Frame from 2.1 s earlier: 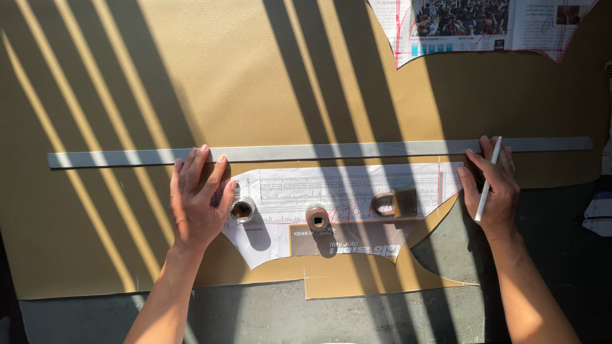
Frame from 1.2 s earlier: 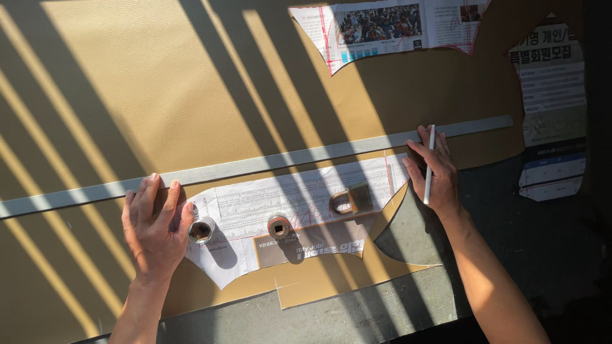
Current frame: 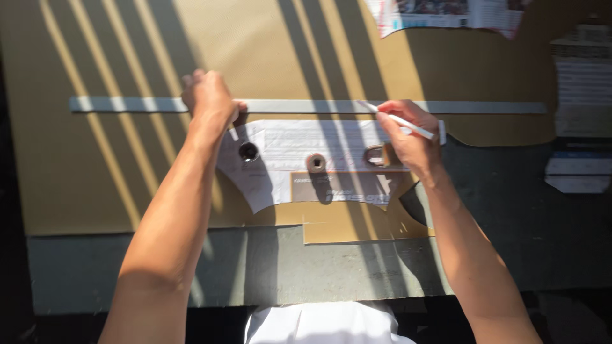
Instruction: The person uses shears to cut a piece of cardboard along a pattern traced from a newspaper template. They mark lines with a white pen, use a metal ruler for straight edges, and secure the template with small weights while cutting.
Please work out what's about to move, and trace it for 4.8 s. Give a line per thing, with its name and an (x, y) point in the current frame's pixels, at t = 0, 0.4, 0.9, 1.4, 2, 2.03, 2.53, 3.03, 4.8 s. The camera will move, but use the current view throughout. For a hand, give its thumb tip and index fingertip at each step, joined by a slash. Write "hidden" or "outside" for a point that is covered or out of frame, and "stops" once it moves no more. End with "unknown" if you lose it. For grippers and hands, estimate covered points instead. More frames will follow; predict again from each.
white marking pen: (400, 120) (353, 115) (334, 123) (272, 116) (307, 111) (325, 110) (567, 144) (554, 170) (573, 185)
left hand: (248, 110)/(217, 98) (239, 104)/(216, 84) (240, 104)/(219, 84) (246, 106)/(220, 86) (249, 106)/(227, 90) (250, 106)/(230, 90) (243, 100)/(227, 89) (217, 90)/(201, 84) unknown
right hand: (381, 116)/(381, 109) (353, 113)/(350, 106) (337, 123)/(334, 114) (275, 124)/(270, 112) (300, 121)/(297, 109) (319, 121)/(316, 109) (540, 143)/(540, 128) (501, 181)/(529, 160) (574, 296)/(603, 281)

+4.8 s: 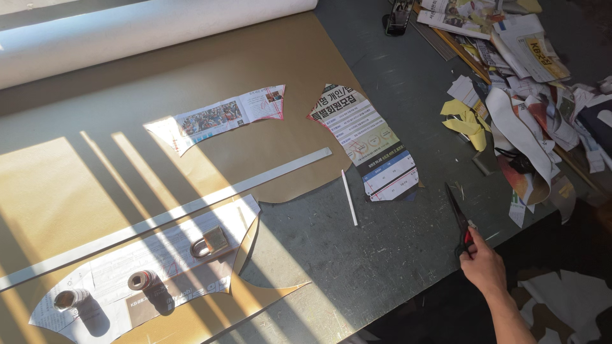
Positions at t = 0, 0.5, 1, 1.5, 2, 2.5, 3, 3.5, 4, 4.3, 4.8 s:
shears with red and black handles: (462, 223) (390, 231) outside outside outside outside outside outside outside outside outside
right hand: (464, 257)/(473, 231) (396, 269)/(398, 240) outside outside outside outside outside outside outside outside outside

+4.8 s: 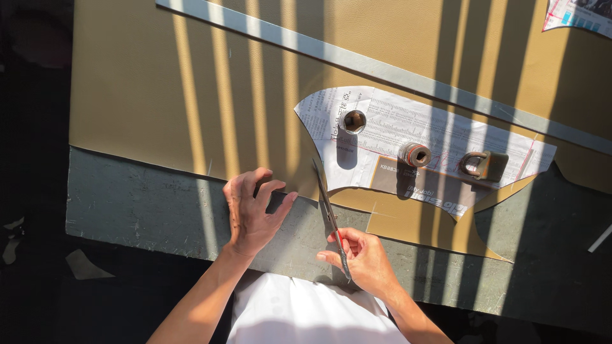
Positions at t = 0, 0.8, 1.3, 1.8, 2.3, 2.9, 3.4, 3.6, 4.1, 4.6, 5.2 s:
shears with red and black handles: (331, 218) (330, 192) (331, 184) (329, 175) (327, 165) (329, 169) (305, 283) (244, 271) (220, 222) (222, 214) (227, 217)
left hand: (293, 195)/(280, 185) (294, 196)/(280, 185) (295, 196)/(282, 185) (294, 195)/(280, 183) (295, 195)/(281, 183) (277, 183)/(268, 178) (294, 139)/(306, 125) (327, 162)/(340, 156) (311, 162)/(334, 156) (303, 161)/(338, 154) (311, 161)/(344, 154)
right hand: (318, 255)/(328, 244) (323, 236)/(334, 224) (323, 225)/(332, 211) (320, 214)/(332, 202) (320, 208)/(332, 194) (326, 214)/(334, 200) (282, 315)/(287, 301) (212, 302)/(221, 293) (175, 222)/(193, 221) (172, 204)/(199, 209) (197, 219)/(203, 213)

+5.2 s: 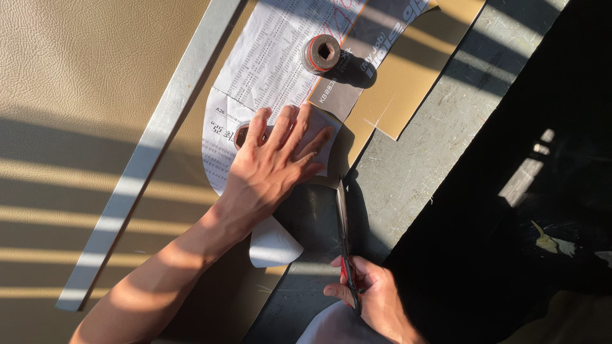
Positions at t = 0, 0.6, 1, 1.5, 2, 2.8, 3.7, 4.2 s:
shears with red and black handles: (345, 246) (342, 244) (339, 244) (338, 242) (335, 240) (330, 235) (319, 224) (316, 219)
left hand: (323, 168)/(326, 122) (320, 168)/(324, 123) (320, 167)/(324, 122) (319, 167)/(326, 122) (318, 165)/(326, 121) (318, 166)/(324, 120) (301, 156)/(323, 122) (293, 158)/(320, 123)
right hand: (340, 277)/(334, 267) (320, 289)/(328, 266) (317, 288)/(327, 267) (321, 284)/(328, 268) (316, 287)/(324, 267) (303, 282)/(316, 268) (291, 266)/(298, 257) (285, 257)/(290, 254)

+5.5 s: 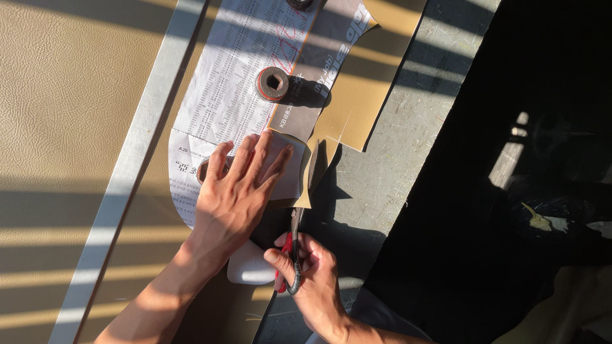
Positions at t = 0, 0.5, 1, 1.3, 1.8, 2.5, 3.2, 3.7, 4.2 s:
shears with red and black handles: (297, 215) (298, 206) (300, 198) (302, 196) (298, 197) (302, 196) (303, 192) (305, 182) (308, 174)
left hand: (266, 182)/(284, 142) (268, 181)/(283, 142) (266, 180)/(281, 141) (265, 182)/(281, 141) (312, 67)/(327, 32) (338, 53)/(362, 18) (336, 52)/(361, 16) (335, 54)/(357, 18) (333, 55)/(355, 21)
right hand: (267, 253)/(275, 249) (269, 241)/(275, 238) (270, 233)/(274, 232) (268, 229)/(273, 228) (264, 234)/(271, 230) (267, 231)/(275, 230) (269, 226)/(276, 226) (274, 215)/(284, 219) (278, 206)/(291, 217)

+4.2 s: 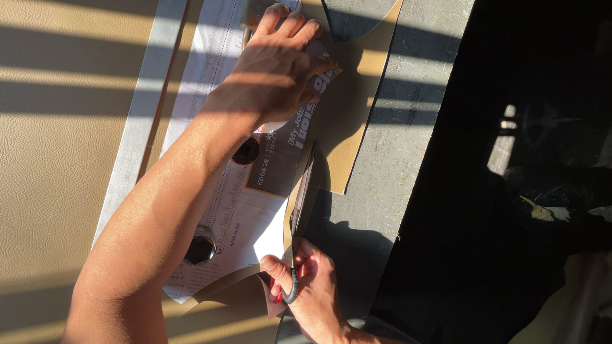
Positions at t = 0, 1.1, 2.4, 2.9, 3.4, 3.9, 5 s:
shears with red and black handles: (295, 221) (296, 195) (293, 167) (291, 157) (294, 145) (292, 138) (292, 119)
left hand: (317, 100)/(337, 67) (312, 101)/(332, 66) (310, 87)/(332, 64) (308, 86)/(331, 66) (310, 84)/(332, 63) (308, 87)/(330, 64) (307, 75)/(327, 61)
right hand: (264, 257)/(278, 265) (270, 232)/(280, 240) (263, 195)/(260, 201) (264, 178)/(262, 191) (262, 165)/(260, 180) (262, 154)/(259, 172) (265, 126)/(256, 148)

